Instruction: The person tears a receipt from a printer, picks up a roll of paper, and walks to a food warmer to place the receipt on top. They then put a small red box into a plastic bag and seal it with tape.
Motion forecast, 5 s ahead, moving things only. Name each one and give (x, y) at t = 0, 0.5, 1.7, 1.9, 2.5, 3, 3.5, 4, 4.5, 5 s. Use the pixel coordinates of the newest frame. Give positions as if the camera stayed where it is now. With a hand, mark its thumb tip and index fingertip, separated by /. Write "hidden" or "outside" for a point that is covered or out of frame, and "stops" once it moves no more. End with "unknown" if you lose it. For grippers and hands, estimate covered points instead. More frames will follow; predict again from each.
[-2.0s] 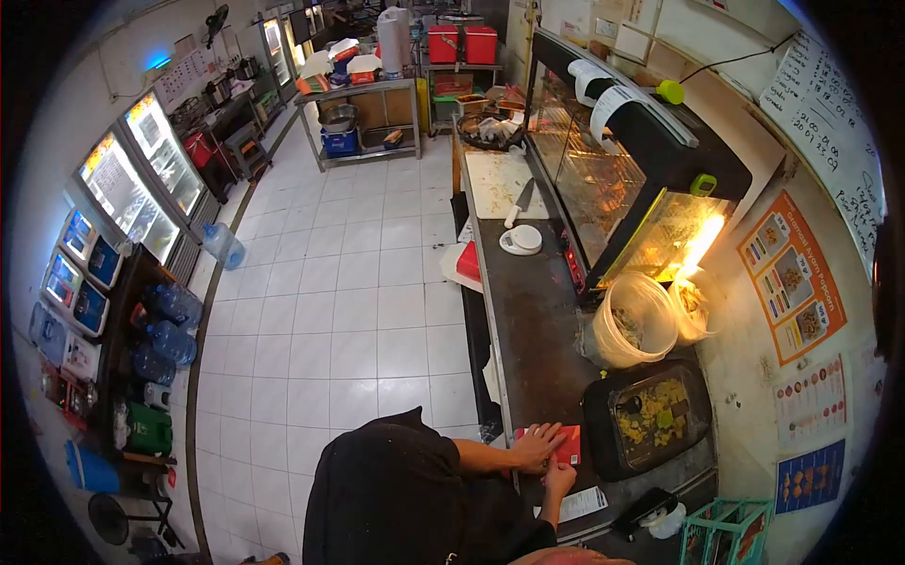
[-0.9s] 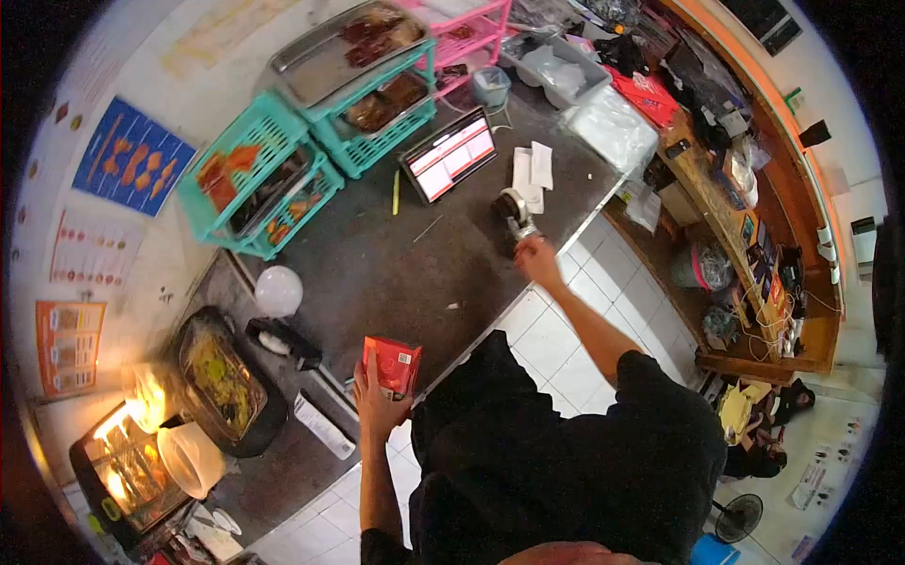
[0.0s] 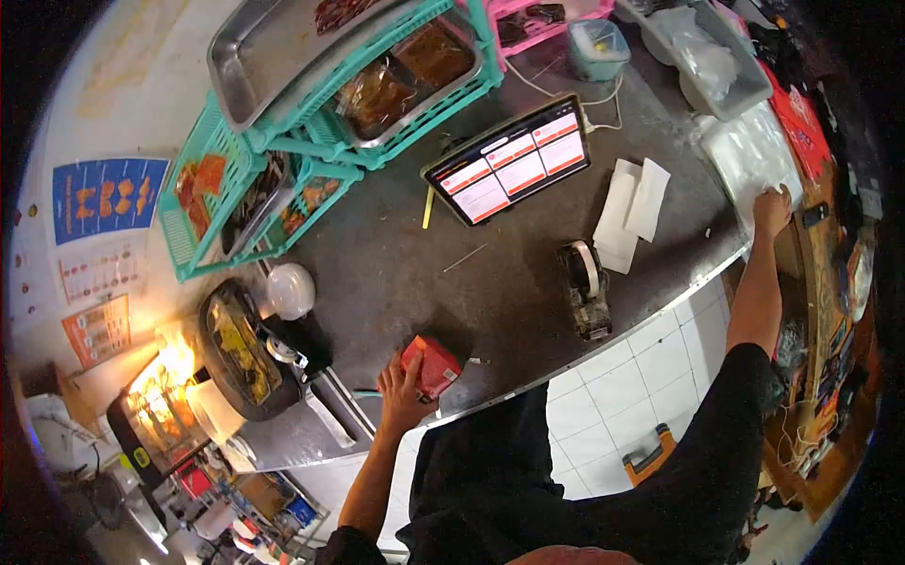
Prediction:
small red food box: (430, 367) (430, 367) (407, 387) (407, 387) (407, 387) (407, 387) (407, 387) (413, 381) (276, 462) (426, 401)
clear plastic bag: (749, 162) (779, 181) outside (317, 564) (315, 551) (317, 537) (330, 503) (329, 498) (374, 478) (387, 412)
left hand: (434, 402)/(419, 353) (435, 401)/(419, 353) outside outside/(313, 561) (327, 545)/(330, 545) (320, 542)/(323, 550) (314, 512)/(312, 517) (320, 489)/(313, 485) (287, 453)/(306, 434) (316, 447)/(322, 424)
right hand: (764, 191)/(772, 187) (828, 144)/(832, 144) (334, 527)/(337, 524) (326, 544)/(335, 543) (335, 550)/(333, 544) (333, 506)/(335, 508) (356, 461)/(352, 460) (425, 407)/(369, 394) (319, 507)/(223, 475) (420, 421)/(373, 407)

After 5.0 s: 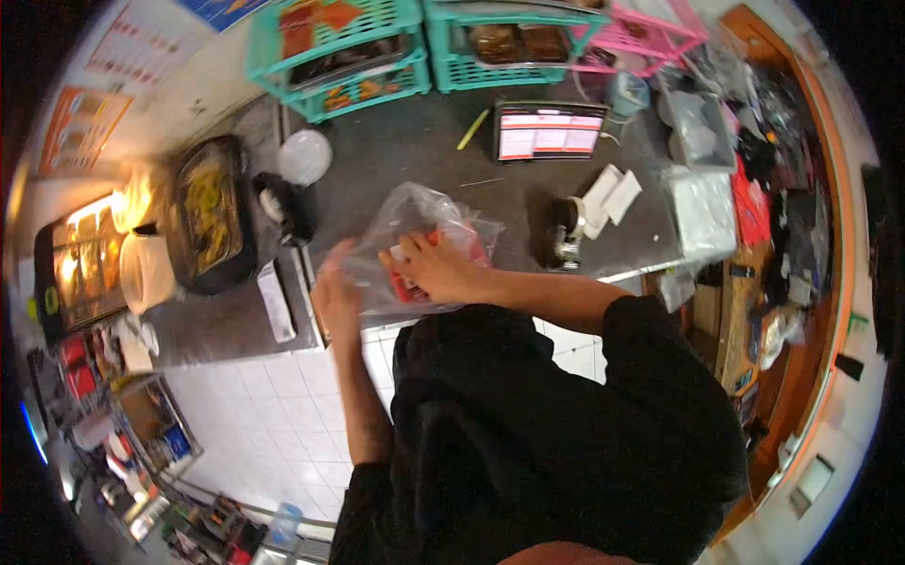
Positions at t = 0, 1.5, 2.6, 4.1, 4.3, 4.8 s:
small red food box: (431, 268) (386, 277) (431, 257) stops
clear plastic bag: (420, 247) (398, 291) (486, 251) (482, 269) (434, 260) (390, 286)
thin folded plastic glove: hidden hidden (705, 161) (414, 302) (397, 295) hidden
left hand: (334, 264)/(344, 246) (350, 297)/(360, 292) (407, 276)/(410, 265) (396, 303)/(397, 288) (404, 315)/(400, 297) (340, 326)/(347, 317)
right hand: (423, 284)/(388, 254) (434, 284)/(413, 262) (706, 167)/(705, 167) (460, 296)/(438, 290) (395, 324)/(380, 322) (370, 318)/(368, 319)

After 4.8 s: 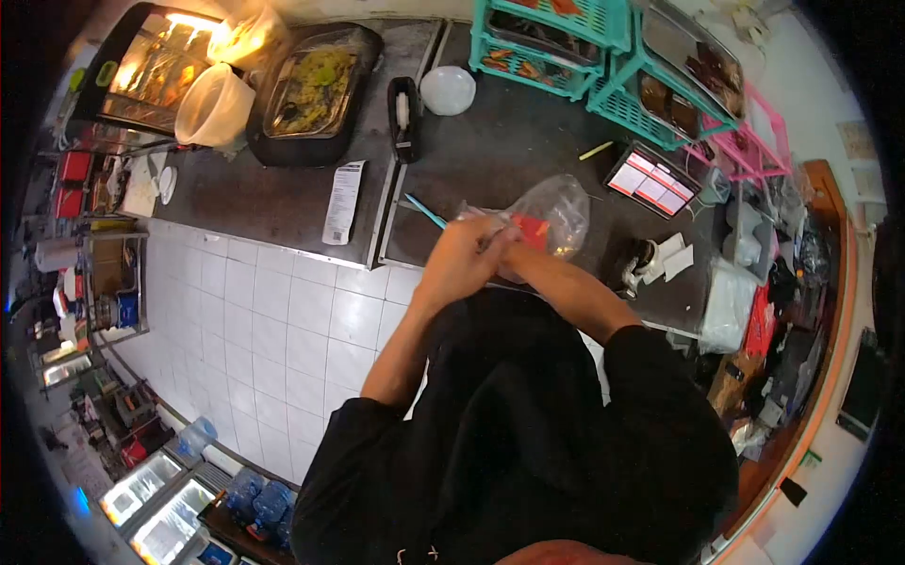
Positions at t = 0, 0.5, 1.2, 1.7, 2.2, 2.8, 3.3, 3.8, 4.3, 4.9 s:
small red food box: (523, 233) (523, 233) (521, 235) (601, 252) (599, 255) (526, 234) (527, 250) (521, 256) (517, 245) (514, 247)
clear plastic bag: (537, 223) (529, 225) (503, 220) (611, 242) (618, 244) (528, 229) (528, 250) (525, 255) (518, 248) (517, 251)
thin twist tie: (588, 194) (588, 194) (588, 194) (588, 194) (588, 194) (575, 189) (546, 204) (518, 246) (510, 263) (509, 257)
left hand: (501, 227)/(504, 225) (425, 251)/(417, 204) (518, 239)/(503, 214) (587, 214)/(596, 225) (584, 225)/(573, 224) (526, 237)/(514, 234) (521, 255)/(514, 251) (519, 258)/(509, 249) (498, 262)/(503, 255) (508, 255)/(506, 250)
right hand: (477, 249)/(467, 251) (615, 272)/(623, 212) (503, 238)/(506, 219) (627, 291)/(644, 278) (635, 256)/(627, 220) (579, 194)/(576, 189) (559, 189)/(555, 185) (521, 249)/(516, 246) (532, 274)/(530, 267) (520, 254)/(518, 259)

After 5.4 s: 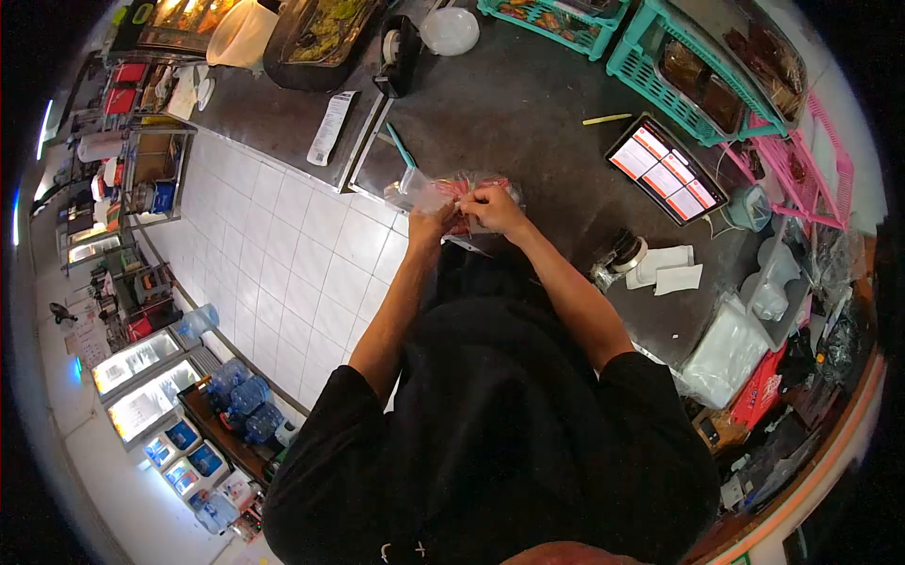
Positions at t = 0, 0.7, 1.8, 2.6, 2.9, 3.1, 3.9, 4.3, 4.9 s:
clear plastic bag: (464, 201) (464, 200) (471, 187) (460, 178) (460, 178) (457, 177) (455, 178) (453, 180) (460, 184)
printed paper receipt: (331, 129) (331, 129) (433, 114) (510, 216) (505, 209) (508, 215) (502, 208) stops
left hand: (452, 204)/(449, 195) (454, 202)/(449, 191) (416, 145)/(420, 141) (501, 230)/(513, 195) (496, 234)/(521, 208) (502, 236)/(524, 206) (488, 238)/(518, 212) (488, 253)/(521, 223) (588, 282)/(585, 296)
right hand: (462, 205)/(462, 208) (467, 200)/(466, 201) (497, 211)/(494, 205) (613, 288)/(612, 290) (608, 281)/(608, 278) (601, 291)/(608, 286) (517, 167)/(523, 165) (559, 178)/(575, 170) (558, 332)/(566, 325)

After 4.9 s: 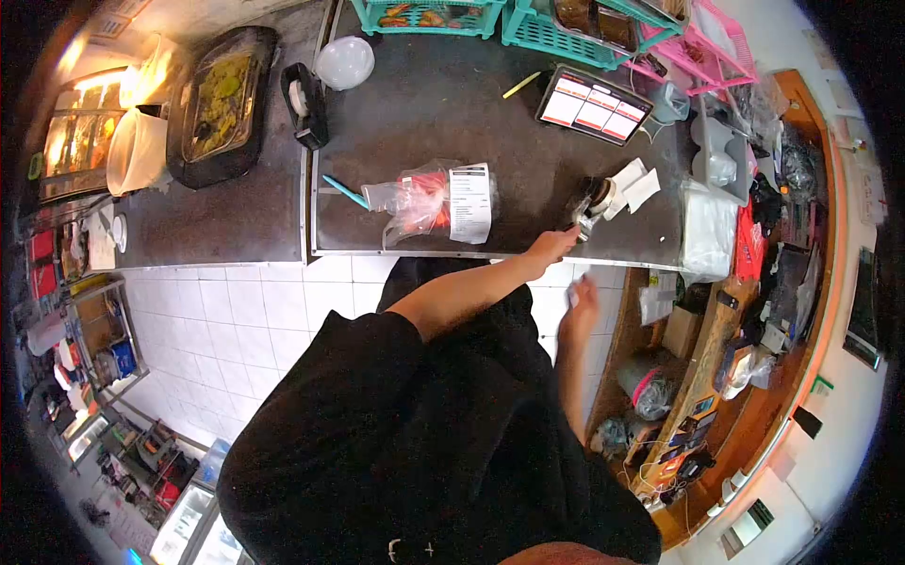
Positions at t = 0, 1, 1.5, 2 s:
small red food box: (438, 199) (444, 204) (444, 203) (455, 217)
clear plastic bag: (421, 201) (433, 203) (432, 204) (447, 213)
printed paper receipt: (470, 202) (472, 203) (471, 204) (479, 220)
left hand: (579, 230)/(580, 244) (429, 171)/(424, 167) (398, 172)/(391, 160) (453, 237)/(446, 214)
right hand: (577, 285)/(579, 276) (490, 182)/(494, 194) (501, 259)/(506, 265) (541, 395)/(538, 398)

